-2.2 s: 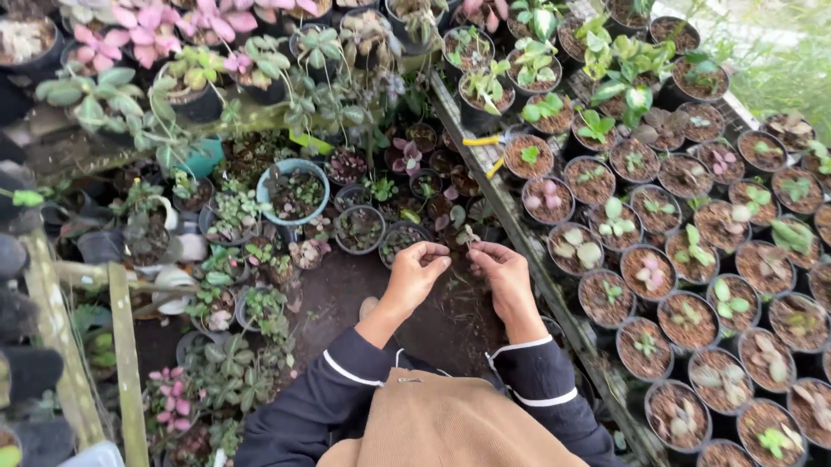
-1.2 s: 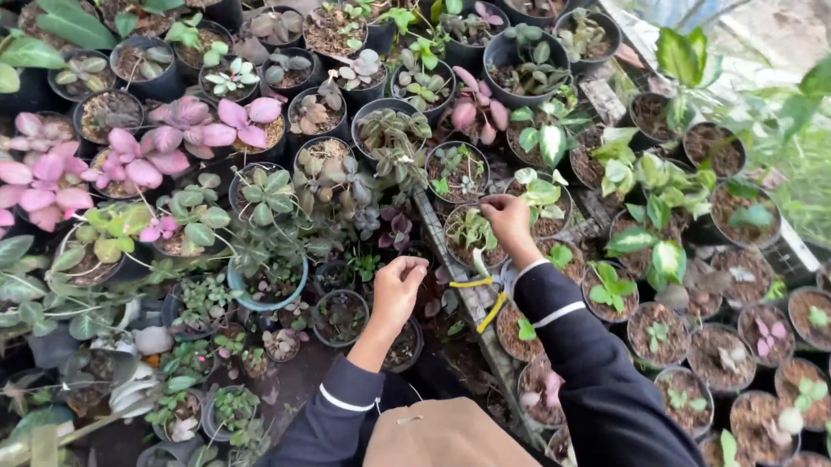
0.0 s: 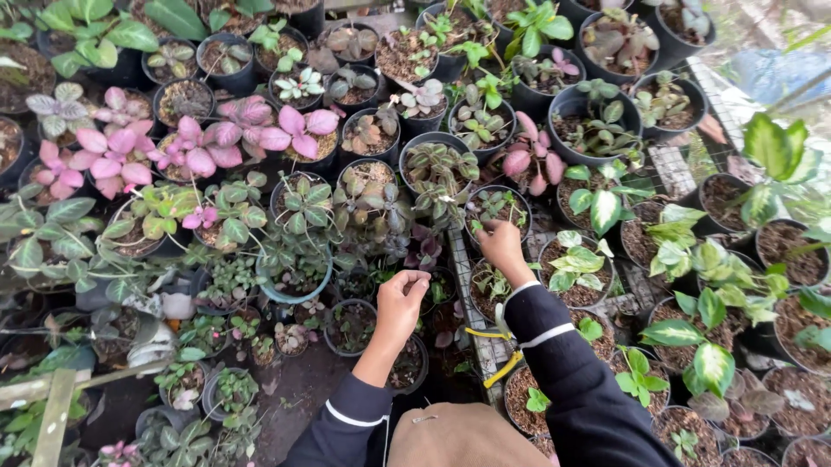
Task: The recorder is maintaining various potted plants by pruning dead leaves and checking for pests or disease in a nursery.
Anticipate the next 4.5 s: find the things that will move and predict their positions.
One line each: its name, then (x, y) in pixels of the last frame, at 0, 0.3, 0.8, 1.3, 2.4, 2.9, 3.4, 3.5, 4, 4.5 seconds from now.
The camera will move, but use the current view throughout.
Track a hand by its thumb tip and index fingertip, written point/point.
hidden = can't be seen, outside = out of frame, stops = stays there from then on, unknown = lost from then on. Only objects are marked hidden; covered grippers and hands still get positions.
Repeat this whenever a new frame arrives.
left hand: (425, 281)/(429, 277) (416, 288)/(422, 283) (249, 397)/(255, 384) outside outside outside outside outside outside outside
right hand: (480, 227)/(485, 219) (460, 273)/(459, 260) (311, 380)/(303, 362) outside outside outside outside outside outside outside

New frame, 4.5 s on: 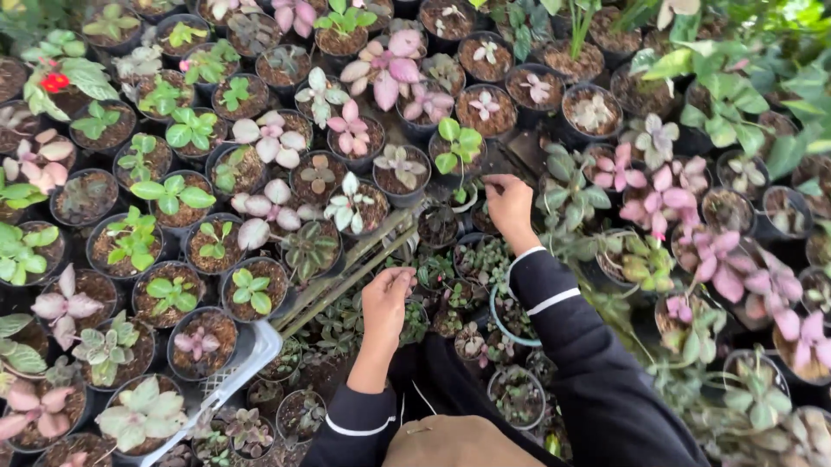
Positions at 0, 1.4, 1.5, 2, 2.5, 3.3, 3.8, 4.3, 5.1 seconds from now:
green runner cutting with small leaves: (461, 196) (454, 208) (459, 204) (469, 204) (485, 212) (635, 326) outside outside outside
left hand: (406, 274)/(414, 271) (436, 171)/(433, 169) (436, 169)/(433, 167) (442, 169)/(441, 172) (475, 210)/(475, 208) (624, 327)/(623, 324) outside outside outside
right hand: (486, 182)/(486, 176) (440, 213)/(439, 212) (448, 212)/(445, 211) (468, 209)/(465, 205) (489, 216)/(481, 214) (650, 336)/(633, 329) outside outside outside

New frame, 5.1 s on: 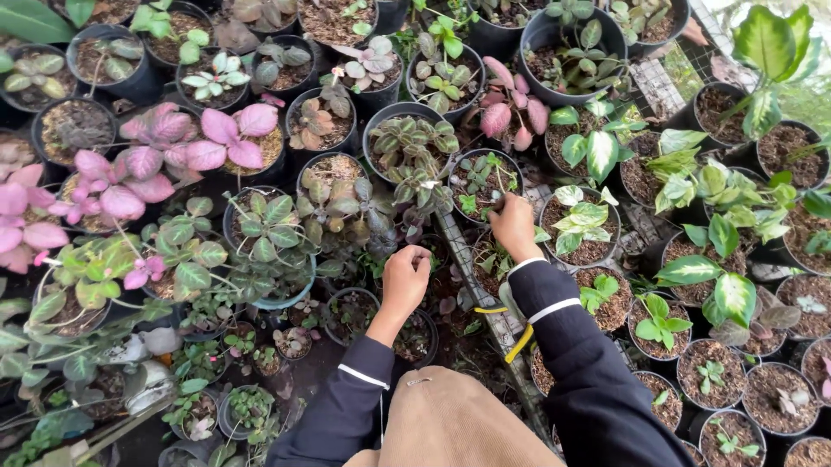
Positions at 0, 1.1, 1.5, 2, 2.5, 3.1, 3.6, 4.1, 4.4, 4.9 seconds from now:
left hand: (426, 258)/(426, 255) (265, 311)/(265, 302) (274, 285)/(276, 278) (250, 218)/(249, 211) (247, 219)/(241, 211) (209, 253)/(205, 248) (197, 259)/(196, 253) (221, 213)/(223, 203) (217, 219)/(222, 211) (219, 224)/(223, 224)
right hand: (489, 213)/(497, 209) (375, 145)/(372, 138) (360, 131)/(377, 129) (368, 129)/(373, 123) (301, 163)/(294, 164) (263, 207)/(256, 200) (264, 188)/(261, 182) (281, 213)/(288, 204) (274, 209)/(277, 205) (286, 235)/(288, 228)

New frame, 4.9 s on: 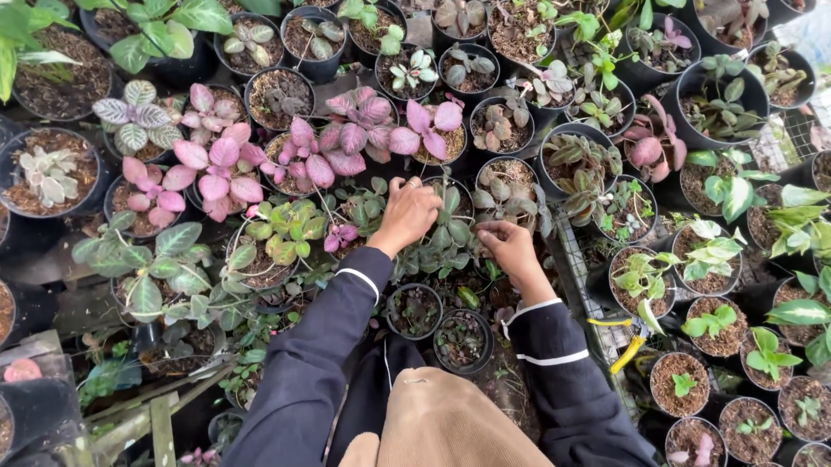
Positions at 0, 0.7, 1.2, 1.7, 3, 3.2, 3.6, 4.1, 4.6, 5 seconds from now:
small pink plantlet on a runner: (340, 236) (340, 236) (340, 236) (340, 236) (340, 236) (340, 236) (337, 227) (333, 217) (315, 215) (330, 217)
left hand: (433, 210)/(435, 211) (432, 244)/(427, 235) (432, 225)/(429, 221) (426, 215)/(424, 211) (429, 218)/(428, 214) (432, 224)/(431, 219) (376, 220)/(377, 211) (313, 189)/(312, 180) (312, 193)/(316, 191) (331, 179)/(333, 185)
right hand: (480, 233)/(478, 228) (427, 329)/(420, 324) (467, 264)/(457, 255) (445, 225)/(436, 211) (460, 215)/(457, 192) (459, 218)/(454, 195) (431, 227)/(425, 200) (406, 244)/(401, 222) (387, 219)/(381, 202) (339, 207)/(336, 205)

